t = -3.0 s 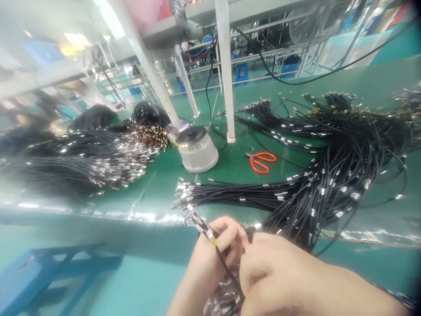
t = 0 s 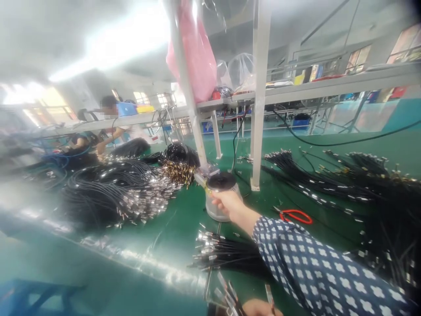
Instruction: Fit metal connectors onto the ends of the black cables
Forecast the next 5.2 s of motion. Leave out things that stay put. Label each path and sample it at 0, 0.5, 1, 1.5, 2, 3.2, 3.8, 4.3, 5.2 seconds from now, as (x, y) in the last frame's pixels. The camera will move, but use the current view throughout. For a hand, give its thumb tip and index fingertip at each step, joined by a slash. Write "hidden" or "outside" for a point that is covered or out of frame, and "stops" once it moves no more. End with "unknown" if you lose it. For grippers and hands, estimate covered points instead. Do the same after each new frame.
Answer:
small piece of yellow tape: (207, 190) (206, 183) (286, 268) outside (307, 278) outside outside outside outside
small piece of yellow tape: hidden hidden (290, 261) (305, 271) (319, 281) (335, 295) (334, 297) (323, 297) outside
right hand: (212, 189)/(210, 191) (207, 177)/(204, 179) (282, 246)/(283, 286) outside outside/(302, 296) outside outside outside outside

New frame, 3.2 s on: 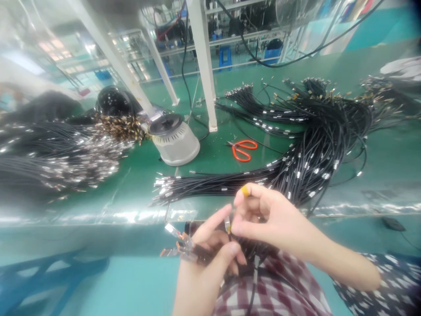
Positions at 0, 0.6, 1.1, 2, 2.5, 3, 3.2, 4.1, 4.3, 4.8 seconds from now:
bunch of black cables with metal connectors: (199, 253) (200, 254) (201, 256) (194, 245) (190, 243) (191, 240) (191, 240) (192, 239) (193, 237) (195, 231)
small piece of yellow tape: (230, 232) (230, 232) (230, 232) (232, 230) (221, 228) (222, 226) (222, 226) (221, 233) (222, 234) hidden
small piece of yellow tape: (245, 190) (245, 192) (239, 194) (241, 204) (245, 191) (246, 190) (244, 189) (233, 187) (224, 190) (248, 251)
left hand: (236, 241)/(227, 207) (238, 242)/(229, 209) (238, 244)/(231, 209) (229, 229)/(232, 242) (227, 230)/(221, 238) (225, 228)/(221, 235) (225, 228)/(224, 237) (230, 236)/(226, 249) (232, 238)/(232, 248) (223, 225)/(234, 242)
right hand: (230, 235)/(237, 209) (233, 232)/(238, 211) (232, 233)/(231, 210) (231, 233)/(235, 229) (234, 211)/(232, 200) (223, 216)/(238, 202) (221, 219)/(235, 203) (219, 233)/(231, 209) (223, 235)/(225, 207) (240, 281)/(244, 276)

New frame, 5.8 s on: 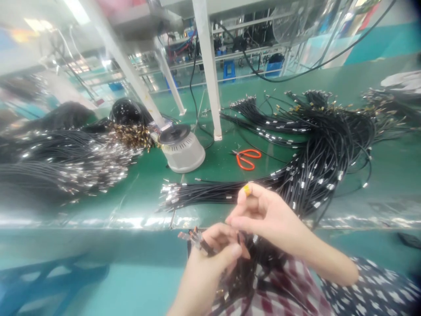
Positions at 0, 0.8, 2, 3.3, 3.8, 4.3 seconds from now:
bunch of black cables with metal connectors: (207, 248) (212, 248) (209, 258) (209, 261) (206, 259) (203, 246)
small piece of yellow tape: (247, 189) (255, 244) (242, 231) (238, 239) (235, 237) (235, 230)
left hand: (246, 247)/(243, 245) (249, 243)/(246, 240) (241, 241)/(232, 220) (244, 245)/(236, 223) (240, 240)/(231, 221) (240, 240)/(235, 248)
right hand: (228, 223)/(241, 208) (245, 226)/(264, 272) (239, 242)/(248, 220) (236, 233)/(250, 222) (234, 229)/(246, 220) (238, 227)/(250, 221)

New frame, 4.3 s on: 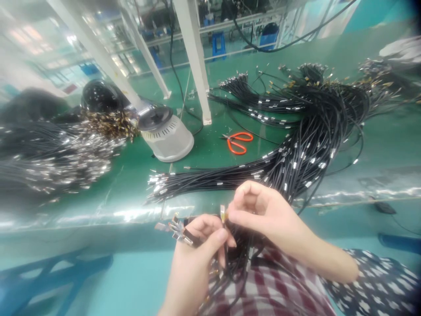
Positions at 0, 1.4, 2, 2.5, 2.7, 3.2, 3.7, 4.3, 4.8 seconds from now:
bunch of black cables with metal connectors: (191, 237) (193, 237) (193, 235) (193, 230) (189, 228) (189, 218) (211, 226) (198, 227) (193, 229)
left hand: (229, 227)/(224, 235) (223, 221)/(224, 237) (225, 227)/(222, 238) (224, 225)/(229, 235) (214, 215)/(228, 230) (217, 213)/(221, 215) (246, 230)/(239, 229) (228, 218)/(226, 227) (218, 212)/(225, 214)
right hand: (225, 215)/(238, 207) (222, 215)/(239, 204) (216, 223)/(226, 202) (216, 204)/(213, 204) (227, 214)/(220, 233) (226, 292)/(226, 287) (223, 239)/(230, 237) (221, 213)/(225, 204) (225, 202)/(221, 195)

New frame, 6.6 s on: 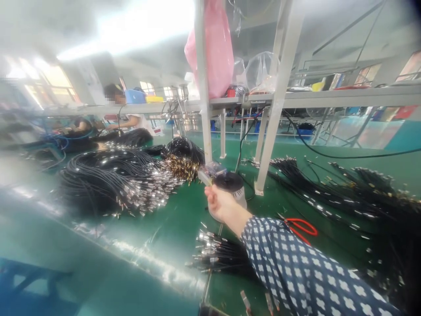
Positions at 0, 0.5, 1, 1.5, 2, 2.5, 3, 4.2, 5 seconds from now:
small piece of yellow tape: (210, 185) (240, 221) outside outside outside outside (320, 290) outside outside
small piece of yellow tape: hidden hidden outside outside outside outside (348, 283) (358, 313) (351, 311)
right hand: (211, 183)/(207, 185) (214, 160)/(208, 159) (328, 287)/outside outside outside outside outside/(322, 290) outside outside

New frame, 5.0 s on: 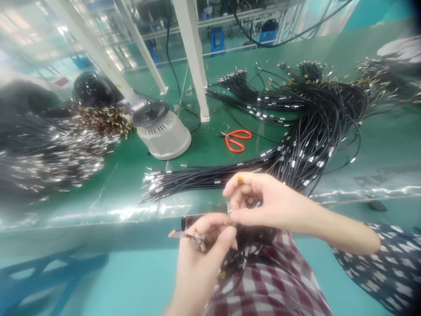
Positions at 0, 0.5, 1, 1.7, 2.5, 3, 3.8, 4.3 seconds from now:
bunch of black cables with metal connectors: (199, 241) (190, 236) (192, 237) (195, 234) (195, 235) (195, 236) (195, 230) (191, 232)
small piece of yellow tape: (231, 219) (224, 217) (223, 216) (227, 216) (225, 215) (225, 215) (223, 216) (219, 211)
small piece of yellow tape: (240, 181) (246, 181) (249, 181) (259, 186) (256, 186) (256, 187) (249, 186) (253, 187)
left hand: (233, 226)/(233, 224) (226, 223)/(226, 225) (226, 221)/(224, 226) (225, 218)/(225, 232) (228, 220)/(227, 232) (230, 221)/(227, 233) (222, 212)/(228, 235) (223, 218)/(219, 227)
right hand: (233, 220)/(228, 202) (230, 214)/(232, 197) (227, 213)/(233, 201) (231, 215)/(243, 208) (225, 212)/(242, 202) (225, 215)/(243, 204) (225, 218)/(236, 203) (231, 206)/(235, 199)

